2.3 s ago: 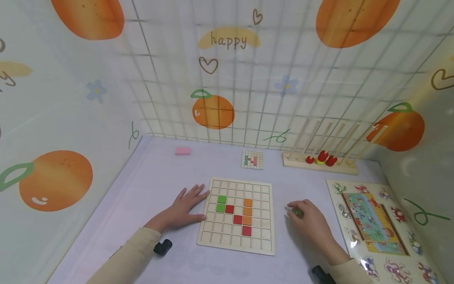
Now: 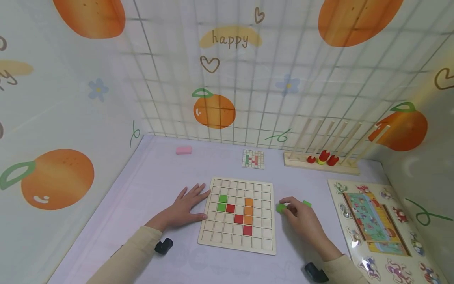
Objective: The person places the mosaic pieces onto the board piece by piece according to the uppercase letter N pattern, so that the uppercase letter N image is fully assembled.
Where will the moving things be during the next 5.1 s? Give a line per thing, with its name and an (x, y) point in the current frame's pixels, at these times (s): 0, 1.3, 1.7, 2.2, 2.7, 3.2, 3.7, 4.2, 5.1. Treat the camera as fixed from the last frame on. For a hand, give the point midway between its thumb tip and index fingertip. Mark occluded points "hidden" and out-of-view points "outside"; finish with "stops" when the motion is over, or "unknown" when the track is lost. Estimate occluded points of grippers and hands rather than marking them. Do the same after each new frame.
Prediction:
green square mosaic tile: (281, 208) (242, 211) (230, 214) (222, 217) stops
right hand: (280, 206) (241, 210) (229, 212) (220, 216) (217, 216) (218, 217) (218, 217) (223, 215) (254, 214)

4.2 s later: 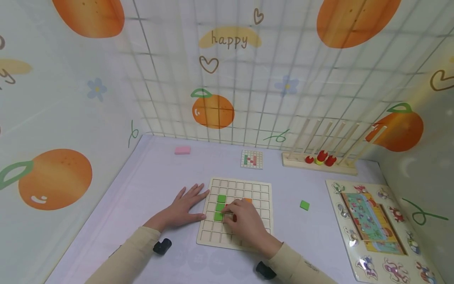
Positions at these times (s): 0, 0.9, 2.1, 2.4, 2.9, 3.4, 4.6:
green square mosaic tile: (304, 205) (304, 205) (305, 205) (302, 205) (292, 209) (291, 209) (258, 213)
right hand: (222, 215) (253, 214) (300, 204) (299, 206) (289, 210) (288, 210) (258, 213)

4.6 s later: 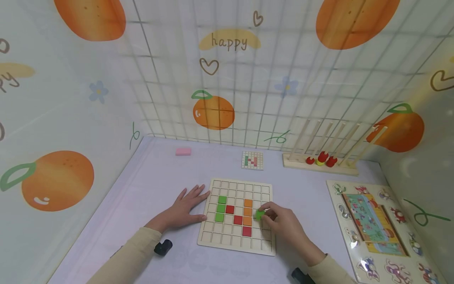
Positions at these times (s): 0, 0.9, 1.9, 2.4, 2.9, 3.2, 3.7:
green square mosaic tile: (259, 214) (223, 223) (216, 227) stops
right hand: (259, 214) (223, 223) (214, 228) stops

